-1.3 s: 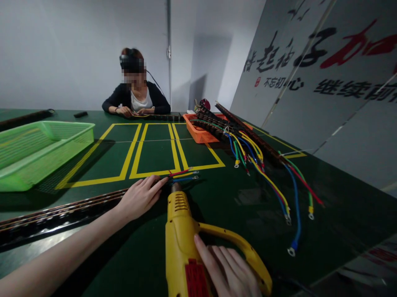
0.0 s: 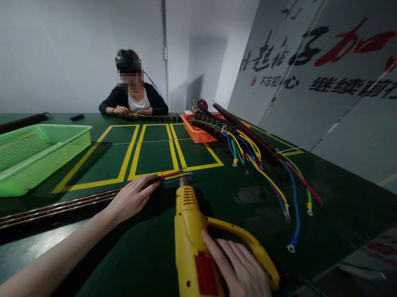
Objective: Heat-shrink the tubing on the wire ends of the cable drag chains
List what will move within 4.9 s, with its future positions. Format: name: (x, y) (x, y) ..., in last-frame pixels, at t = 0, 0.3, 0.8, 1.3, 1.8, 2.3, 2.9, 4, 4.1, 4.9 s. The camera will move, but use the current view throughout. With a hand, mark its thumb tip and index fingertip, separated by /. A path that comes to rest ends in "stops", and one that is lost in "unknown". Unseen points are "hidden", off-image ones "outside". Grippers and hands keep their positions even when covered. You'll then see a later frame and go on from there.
yellow heat gun: (194, 240) (199, 238) (173, 243) (181, 240) (195, 234) (169, 246) (200, 233) (174, 246) (186, 242) (199, 231)
left hand: (151, 192)/(160, 184) (153, 192)/(162, 183) (152, 192)/(162, 183) (150, 193)/(163, 181) (152, 192)/(163, 181) (151, 192)/(162, 179) (152, 190)/(156, 175) (151, 190)/(159, 178) stops
right hand: (213, 281)/(208, 230) (216, 278)/(212, 225) (193, 271)/(183, 238) (204, 274)/(191, 229) (216, 272)/(208, 224) (195, 278)/(178, 242) (213, 266)/(212, 224) (206, 274)/(186, 236) (205, 279)/(197, 229) outside/(203, 208)

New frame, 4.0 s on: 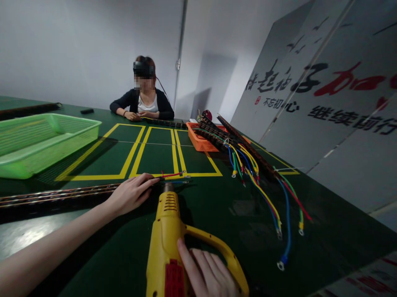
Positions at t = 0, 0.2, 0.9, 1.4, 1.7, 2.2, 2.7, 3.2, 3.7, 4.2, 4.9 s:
yellow heat gun: (169, 246) (181, 243) (193, 236) (168, 245) (163, 248) (189, 242) (197, 241) (161, 252) (181, 246) (198, 240) (168, 249)
right hand: (197, 277)/(182, 237) (196, 281)/(193, 231) outside/(200, 213) (188, 265)/(175, 230) (173, 273)/(168, 233) (193, 295)/(194, 227) (192, 294)/(206, 222) (180, 288)/(169, 240) (200, 278)/(187, 231) outside/(208, 220) (175, 283)/(174, 234)

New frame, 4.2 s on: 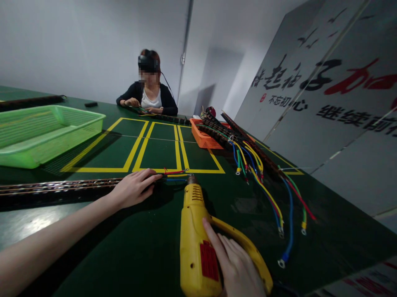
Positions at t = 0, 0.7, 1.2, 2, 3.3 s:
yellow heat gun: (200, 234) (170, 242) (190, 234) (168, 243) (194, 232)
black cable drag chain with colored wires: (84, 189) (82, 189) (81, 189) (80, 189) (72, 189)
right hand: outside/(211, 216) (176, 275)/(176, 228) (182, 293)/(196, 216) (186, 262)/(173, 228) (179, 287)/(203, 213)

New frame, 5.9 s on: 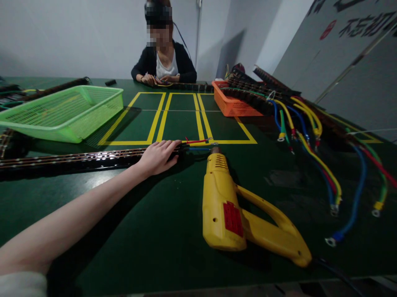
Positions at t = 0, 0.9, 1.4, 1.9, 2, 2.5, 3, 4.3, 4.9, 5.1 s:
yellow heat gun: (226, 202) (226, 202) (214, 205) (193, 210) (197, 209) (226, 205) (208, 209) (223, 211) (199, 209) (205, 208)
black cable drag chain with colored wires: (96, 160) (99, 160) (100, 159) (102, 160) (102, 160) (101, 159) (104, 159) (119, 161) (114, 160) (114, 160)
left hand: (178, 155)/(180, 142) (178, 156)/(181, 142) (179, 155)/(181, 142) (183, 159)/(180, 142) (183, 159)/(179, 143) (184, 159)/(177, 148) (185, 161)/(178, 149) (186, 157)/(190, 149) stops

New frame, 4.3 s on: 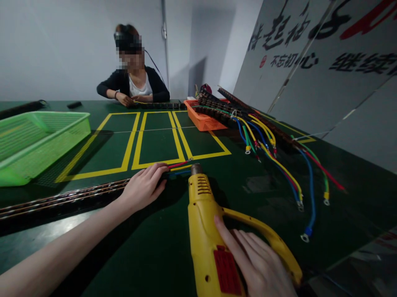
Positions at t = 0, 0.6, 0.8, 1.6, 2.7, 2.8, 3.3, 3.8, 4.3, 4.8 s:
yellow heat gun: (211, 231) (185, 235) (191, 232) (214, 220) (197, 228) (202, 222) (213, 214) (194, 231) (179, 242) (197, 221)
right hand: (229, 265)/(222, 218) outside/(189, 224) outside/(193, 218) (207, 295)/(217, 205) outside/(198, 214) outside/(205, 209) (206, 285)/(216, 200) outside/(199, 215) outside/(187, 226) outside/(201, 207)

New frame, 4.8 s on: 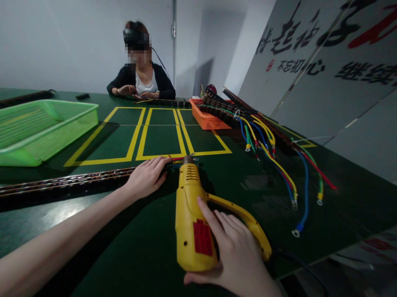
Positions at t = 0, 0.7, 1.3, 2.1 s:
yellow heat gun: (195, 213) (192, 216) (178, 226) (201, 208)
right hand: (183, 284)/(200, 197) (175, 290)/(198, 199) (177, 266)/(185, 206) (188, 270)/(206, 191)

